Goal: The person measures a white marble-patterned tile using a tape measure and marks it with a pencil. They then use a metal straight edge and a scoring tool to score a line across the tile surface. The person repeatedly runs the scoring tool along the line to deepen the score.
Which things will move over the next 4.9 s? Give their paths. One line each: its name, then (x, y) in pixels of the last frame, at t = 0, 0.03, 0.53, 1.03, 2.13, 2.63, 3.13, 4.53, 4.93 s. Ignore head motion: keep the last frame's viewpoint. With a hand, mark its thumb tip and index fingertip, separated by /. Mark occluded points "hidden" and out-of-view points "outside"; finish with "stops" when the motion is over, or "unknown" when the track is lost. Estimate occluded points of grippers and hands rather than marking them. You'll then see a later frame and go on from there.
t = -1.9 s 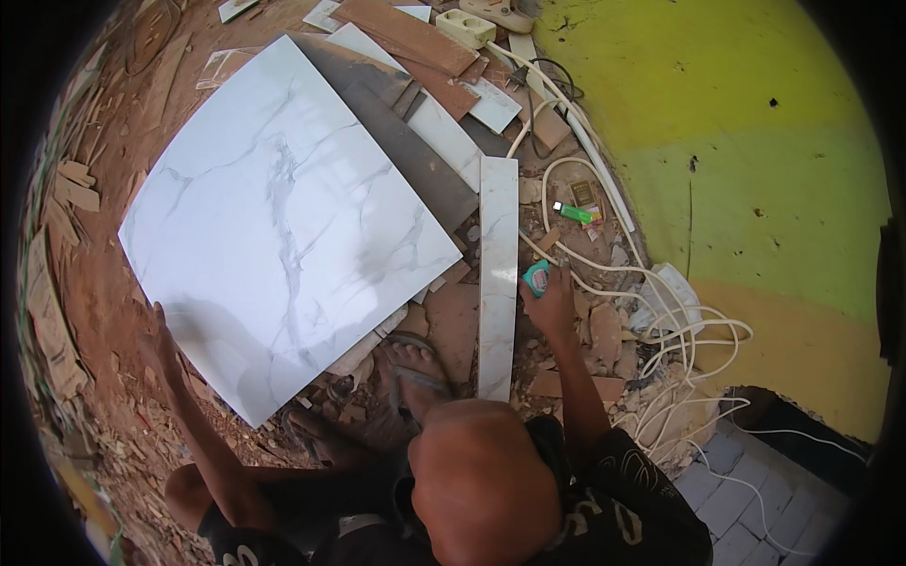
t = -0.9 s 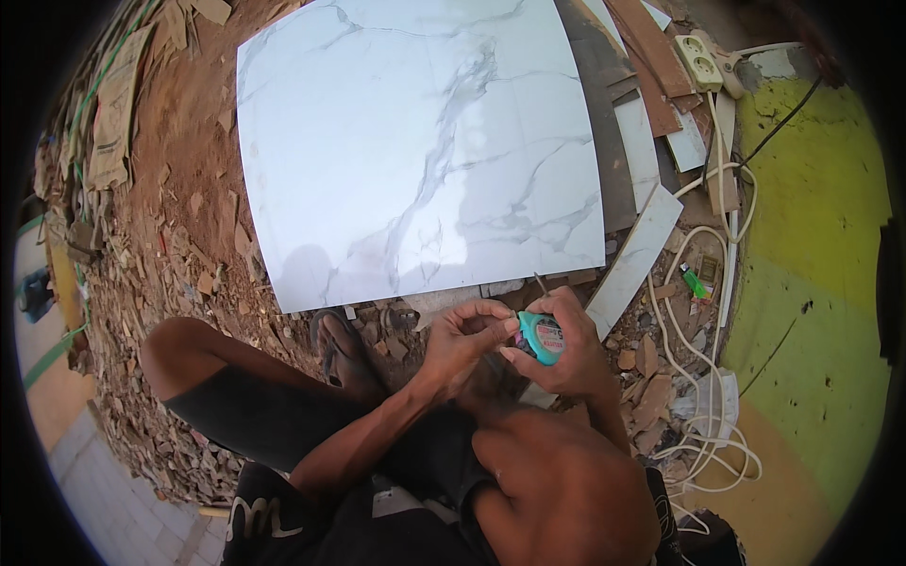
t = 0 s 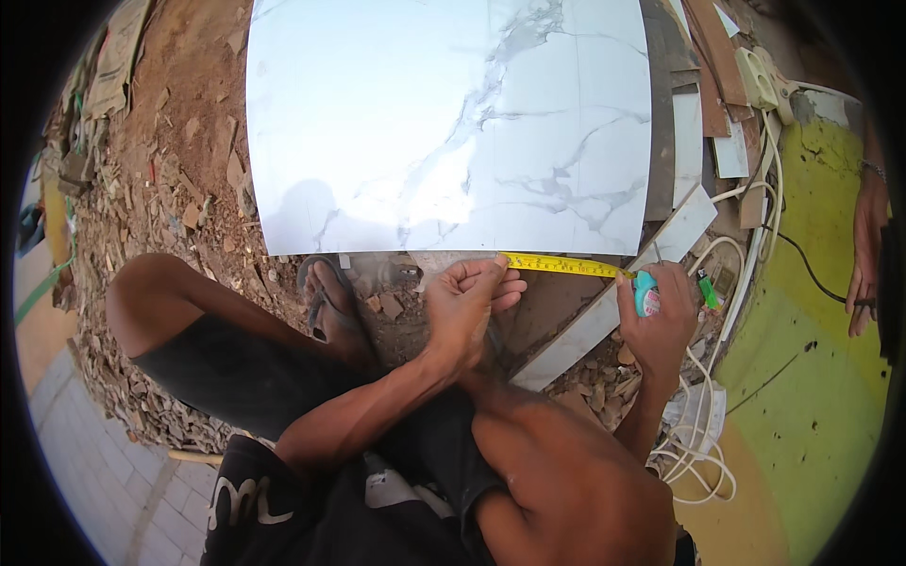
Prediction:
teal tape measure with yellow blade: (646, 294) (644, 292) (639, 277) (636, 277) (637, 277) (636, 278) (653, 293) (689, 281) (690, 282)
thin dark scoring tool: (622, 243) (624, 242) (652, 236) (655, 240) (654, 242) (654, 241) (665, 254) hidden hidden
left hand: (498, 258)/(499, 266) (498, 257)/(499, 267) (493, 249)/(490, 264) (491, 251)/(488, 262) (493, 250)/(490, 262) (492, 250)/(491, 261) (513, 263)/(509, 273) (565, 251)/(556, 260) (566, 252)/(555, 260)
right hand: (624, 278)/(645, 273) (625, 277)/(647, 272) (614, 262)/(642, 258) (611, 257)/(640, 260) (611, 258)/(638, 262) (610, 257)/(637, 263) (625, 277)/(650, 279) (664, 261)/(689, 270) (665, 261)/(689, 272)

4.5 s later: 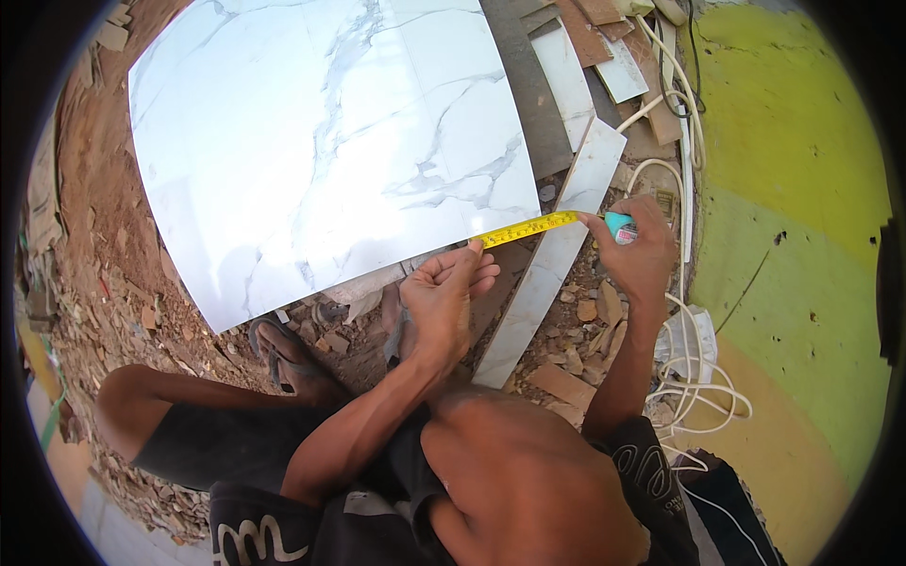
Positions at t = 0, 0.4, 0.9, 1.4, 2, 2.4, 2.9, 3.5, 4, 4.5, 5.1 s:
teal tape measure with yellow blade: (620, 228) (621, 228) (623, 228) (624, 227) (621, 227) (629, 276) (578, 256) (534, 205) (515, 173) (445, 197) (600, 204)
left hand: (476, 243)/(474, 254) (477, 243)/(473, 254) (481, 242)/(480, 252) (481, 242)/(481, 252) (474, 243)/(474, 252) (475, 259)/(476, 266) (412, 280)/(403, 246) unknown
right hand: (589, 215)/(618, 215) (589, 215)/(620, 218) (590, 217)/(620, 218) (593, 217)/(620, 218) (590, 214)/(620, 214) (594, 276)/(621, 265) (545, 280)/(562, 242) (508, 218)/(531, 160) (488, 187)/(538, 119) (431, 221)/(421, 132) (579, 185)/(607, 156)

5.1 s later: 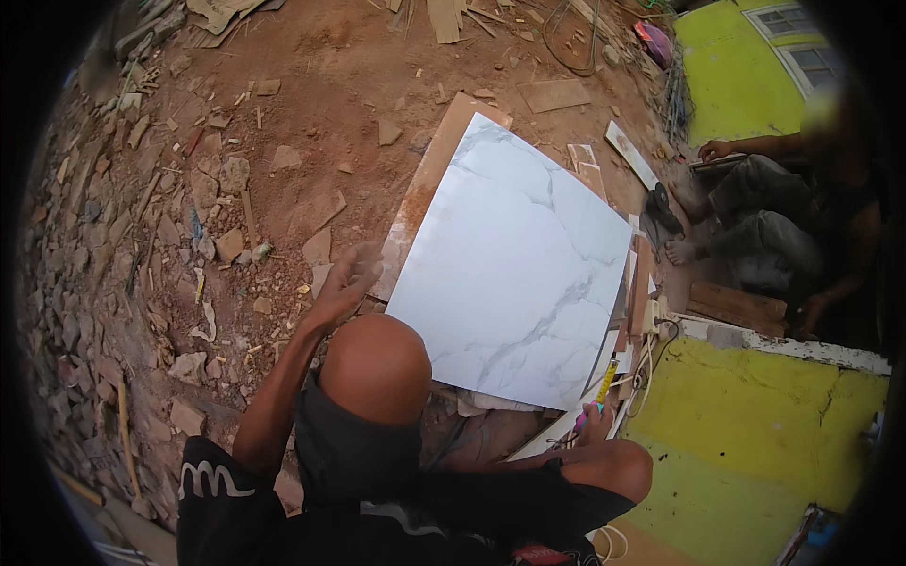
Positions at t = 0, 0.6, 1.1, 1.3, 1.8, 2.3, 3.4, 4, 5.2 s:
large white marble-patterned tile: (515, 265) (516, 272) (524, 276) (526, 277) (525, 272) (547, 282) (538, 290) stops
teal tape measure with yellow blade: (587, 416) (563, 384) (558, 387) (560, 388) (579, 391) (598, 401) (544, 399) stops
thin dark scoring tool: hidden hidden hidden hidden (592, 378) hidden (552, 380) (549, 376) (551, 372)
left hand: (376, 265)/(372, 243) (392, 273)/(373, 254) (396, 267)/(372, 254) (416, 244)/(396, 242) (427, 260)/(409, 252) (446, 259)/(441, 226) (494, 373)/(497, 369) (496, 372)/(494, 368) (492, 366)/(491, 364)
right hand: (587, 404)/(598, 395) (557, 378)/(566, 373) (552, 382)/(572, 375) (554, 384)/(570, 376) (572, 387)/(575, 382) (589, 397)/(601, 386) (538, 400)/(551, 385) (536, 392)/(546, 389) (536, 389)/(545, 389)

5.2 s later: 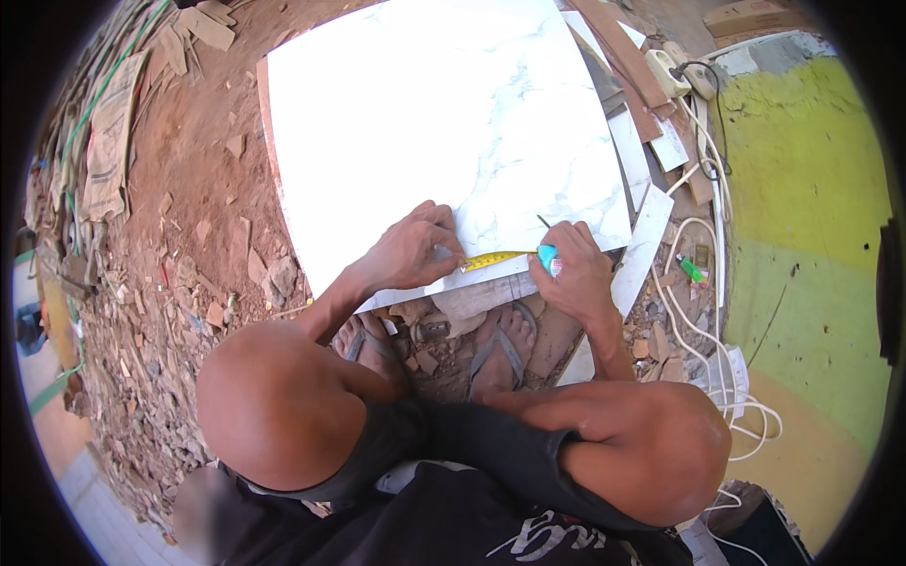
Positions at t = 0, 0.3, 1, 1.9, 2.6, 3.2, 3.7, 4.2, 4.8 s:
right hand: (538, 256)/(550, 249) (539, 257)/(550, 249) (538, 256)/(552, 253) (536, 259)/(550, 253) (538, 256)/(550, 250) (528, 255)/(540, 249) (539, 258)/(552, 252) (536, 260)/(548, 253) (547, 269)/(561, 266)

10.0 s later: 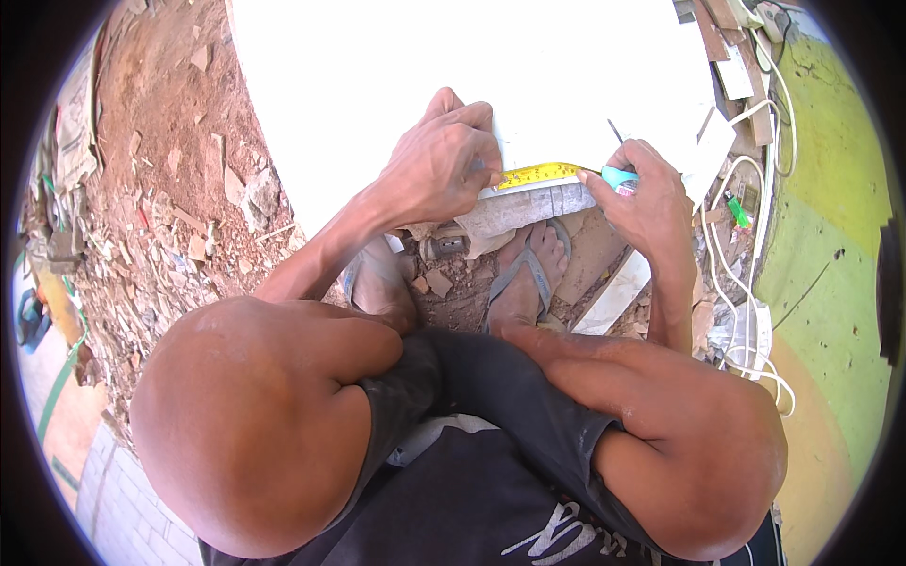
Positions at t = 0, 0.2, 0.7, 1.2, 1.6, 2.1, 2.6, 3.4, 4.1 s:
teal tape measure with yellow blade: (619, 180) (618, 178) (618, 179) (617, 179) (618, 180) (619, 180) (619, 181) (616, 181) (616, 7)
thin dark scoring tool: (616, 132) (615, 132) (616, 132) (612, 130) (616, 131) (616, 131) (616, 132) (613, 131) outside
left hand: (486, 176)/(488, 178) (482, 178)/(484, 180) (484, 176)/(485, 179) (485, 176)/(483, 175) (487, 174)/(484, 174) (479, 175)/(489, 175) (484, 175)/(486, 177) (478, 178)/(488, 179) outside
right hand: (592, 177)/(620, 175) (590, 174)/(620, 174) (588, 174)/(620, 174) (590, 176)/(618, 175) (591, 176)/(619, 176) (591, 176)/(620, 175) (592, 177)/(621, 175) (589, 175)/(618, 174) outside

